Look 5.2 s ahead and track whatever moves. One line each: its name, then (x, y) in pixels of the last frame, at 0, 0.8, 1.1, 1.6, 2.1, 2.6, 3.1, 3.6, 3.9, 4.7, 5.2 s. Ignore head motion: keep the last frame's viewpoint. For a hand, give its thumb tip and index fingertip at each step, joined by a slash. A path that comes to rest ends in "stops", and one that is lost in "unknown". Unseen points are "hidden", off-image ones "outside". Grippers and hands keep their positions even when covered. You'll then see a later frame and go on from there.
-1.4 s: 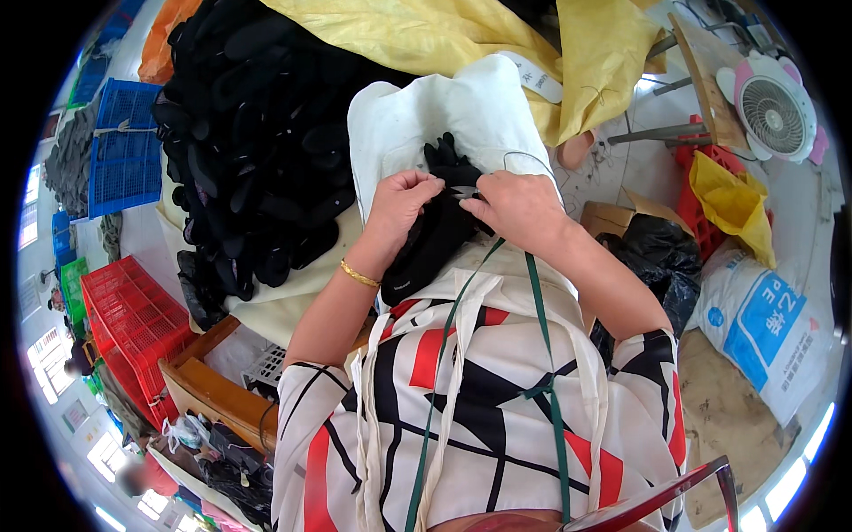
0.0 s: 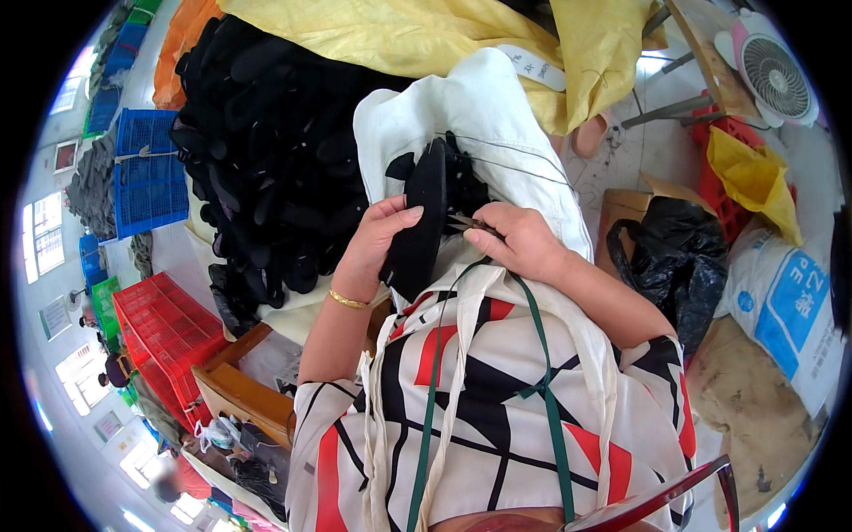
black cloth shoe: (419, 223) (420, 217) (423, 219) (428, 219) (415, 192) (412, 196) (405, 194) (393, 216) (410, 197) hidden hidden
small metal thread snips: (471, 225) (454, 211) (450, 210) (446, 228) (473, 231) stops
sewing needle with black thread: (455, 137) (455, 137) (455, 137) (455, 137) (469, 163) (504, 154) (453, 184) hidden hidden (535, 140) (464, 170)
left hand: (420, 212)/(431, 204) (410, 213)/(425, 202) (412, 213)/(429, 202) (415, 214)/(431, 203) (423, 230)/(409, 231) (437, 232)/(436, 210) (430, 199)/(434, 197) (448, 211)/(433, 228) (451, 215)/(432, 217) (430, 174)/(432, 164) (415, 177)/(415, 179)
right hand: (470, 237)/(480, 224) (454, 224)/(469, 211) (451, 224)/(467, 211) (446, 244)/(463, 227) (474, 189)/(472, 180) (505, 160)/(499, 158) (455, 207)/(457, 197) (434, 190)/(445, 180) (457, 186)/(474, 188) (538, 129)/(528, 144) (469, 178)/(468, 172)

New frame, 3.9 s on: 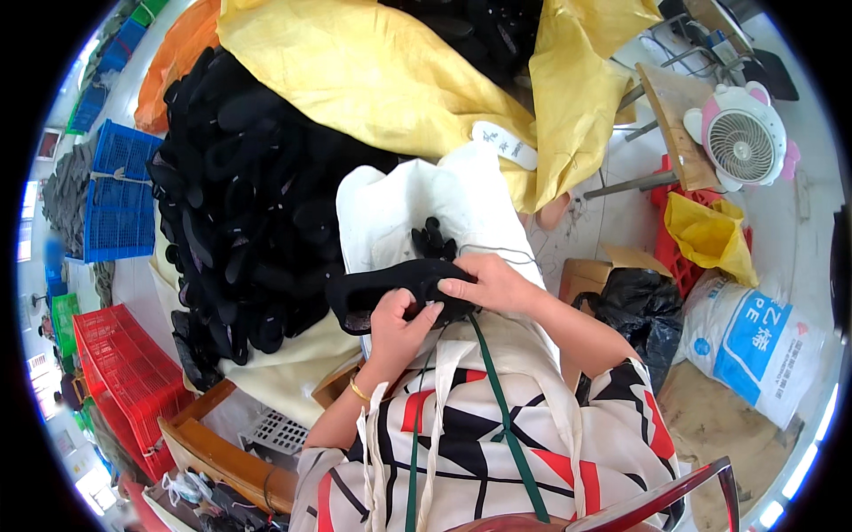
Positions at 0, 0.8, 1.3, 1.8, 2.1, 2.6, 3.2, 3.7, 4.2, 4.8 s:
small metal thread snips: (449, 313) (449, 313) (449, 313) (449, 313) (449, 313) (440, 316) (432, 304) (432, 306) (464, 335) hidden
small black bow with rhinestone: hidden hidden (414, 273) (424, 306) (422, 296) (409, 291) (403, 300) (416, 304) (407, 304) (440, 354)
sewing needle with black thread: hidden (512, 233) (447, 262) (449, 291) (445, 289) hidden hidden hidden (459, 284) (443, 348)
left hand: (434, 305)/(416, 306) (415, 262)/(416, 252) (402, 268)/(401, 268) (423, 309)/(424, 303) (411, 297)/(418, 294) (397, 292)/(412, 297) (400, 308)/(412, 307) (411, 313)/(430, 310) (405, 312)/(406, 300) (428, 355)/(429, 347)
right hand: (443, 280)/(455, 278) (517, 224)/(506, 237) (453, 272)/(451, 264) (445, 300)/(449, 299) (438, 304)/(442, 296) (447, 326)/(455, 317) (441, 318)/(438, 306) (437, 316)/(443, 309) (471, 293)/(468, 283) (466, 346)/(455, 342)

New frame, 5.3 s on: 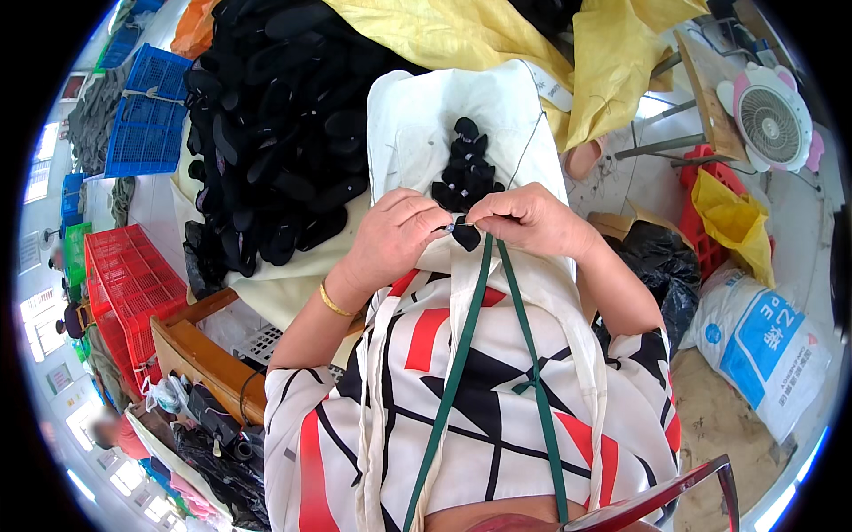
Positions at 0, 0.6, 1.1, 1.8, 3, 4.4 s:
small black bow with rhinestone: (457, 229) (456, 232) (456, 236) (456, 235) (465, 254) (415, 179)
sewing needle with black thread: (459, 221) (457, 224) (459, 228) (462, 230) (465, 246) (595, 151)
left hand: (444, 234)/(446, 218) (443, 235)/(445, 220) (441, 239)/(446, 226) (440, 238)/(445, 227) (457, 254)/(457, 241) (406, 190)/(406, 178)
right hand: (483, 227)/(472, 221) (482, 229)/(469, 224) (485, 232)/(472, 228) (484, 239)/(475, 234) (474, 246)/(469, 247) (632, 124)/(624, 132)

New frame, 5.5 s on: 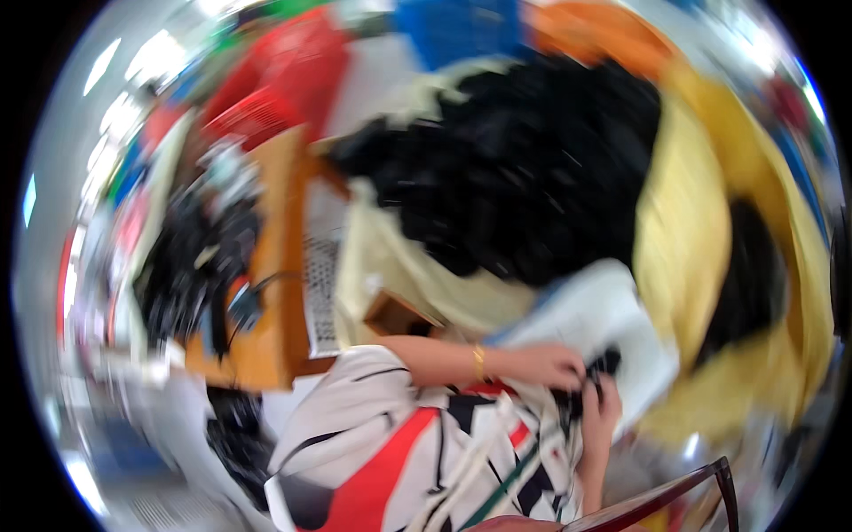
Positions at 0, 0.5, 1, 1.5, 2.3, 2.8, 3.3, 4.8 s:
black cloth shoe: hidden hidden hidden hidden hidden (572, 223) (564, 311) (576, 310)
small black bow with rhinestone: (586, 375) (583, 322) hidden hidden (638, 345) (632, 349) (617, 344) (560, 333)
left hand: (574, 381)/(576, 378) (572, 334)/(571, 328) (587, 322)/(586, 321) (583, 313)/(585, 310) (580, 202)/(575, 195) (584, 225)/(572, 216) (566, 332)/(568, 320) (580, 323)/(573, 320)
right hand: (587, 381)/(590, 375) (577, 339)/(581, 318) (578, 317)/(584, 298) (591, 310)/(593, 315) (647, 352)/(642, 350) (638, 355)/(636, 351) (619, 350)/(615, 348) (579, 347)/(574, 343)

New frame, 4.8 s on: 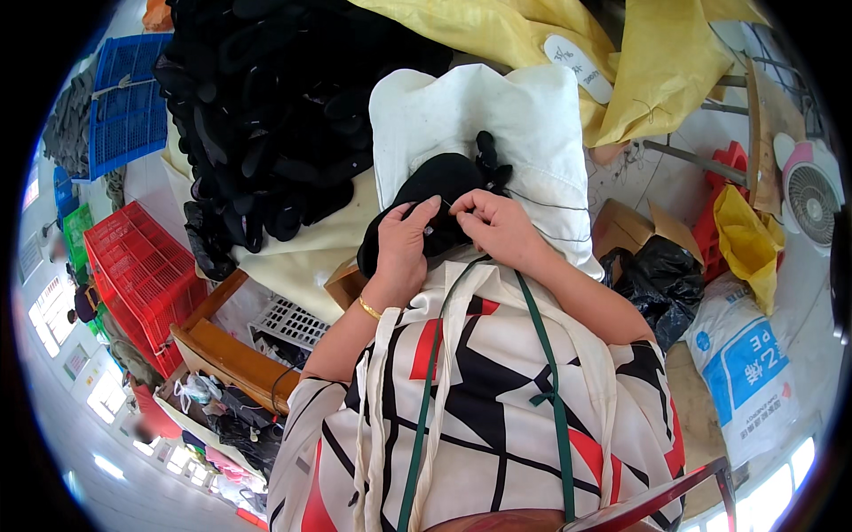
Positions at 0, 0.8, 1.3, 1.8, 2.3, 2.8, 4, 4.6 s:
black cloth shoe: (419, 193) (418, 196) (416, 201) (422, 197) (385, 160) (474, 190) (479, 184) (479, 184)
small black bow with rhinestone: (430, 230) (429, 234) (434, 238) (435, 234) (411, 205) hidden (461, 216) (468, 225)
sewing needle with black thread: (449, 210) (447, 208) (449, 182) (489, 154) (811, 249) (776, 232) (552, 205) (482, 227)
left hand: (435, 200)/(432, 199) (431, 201)/(429, 207) (438, 207)/(441, 208) (433, 201)/(443, 205) (425, 163)/(420, 183) (493, 209)/(480, 197) (455, 211)/(461, 210) (454, 211)/(467, 216)
right hand: (462, 218)/(456, 217) (456, 217)/(457, 212) (448, 192)/(452, 184) (508, 140)/(502, 146) (835, 243)/(831, 235) (780, 228)/(779, 227) (551, 216)/(548, 211) (497, 240)/(491, 231)

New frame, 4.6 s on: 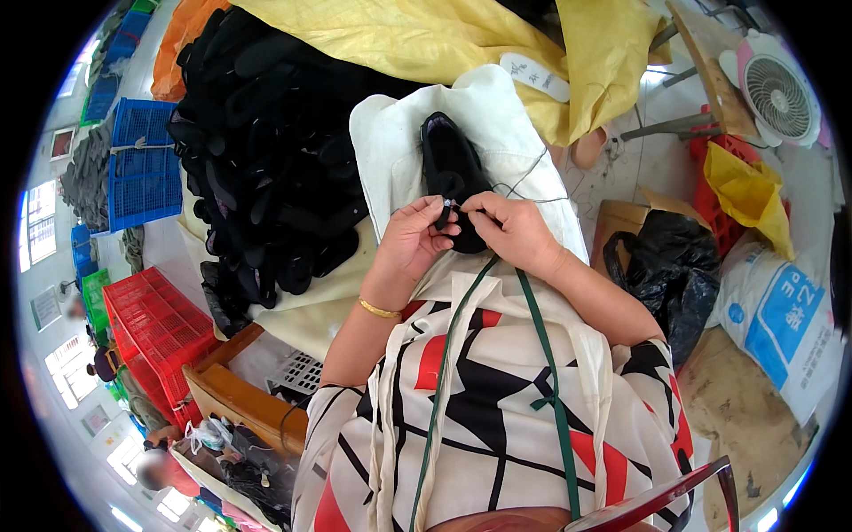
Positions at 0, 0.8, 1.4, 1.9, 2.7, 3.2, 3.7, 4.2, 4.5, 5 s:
small black bow with rhinestone: (447, 209) (453, 215) (476, 208) (479, 209) (458, 228) (463, 235) (466, 237) (468, 238) (470, 238) (465, 227)
sewing needle with black thread: (459, 206) (465, 212) (482, 215) (484, 216) (473, 195) (749, 189) hidden (502, 196) (471, 218) (471, 216)
left hand: (433, 200)/(446, 204) (444, 204)/(448, 200) (467, 216)/(467, 209) (473, 215)/(472, 213) (468, 230)/(465, 220) (462, 239)/(462, 227) (466, 234)/(465, 225) (464, 240)/(463, 230) (458, 251)/(462, 235) (456, 251)/(466, 235)
right hand: (476, 216)/(470, 210) (475, 218)/(471, 218) (481, 215)/(479, 217) (486, 220)/(480, 205) (477, 182)/(488, 189) unknown

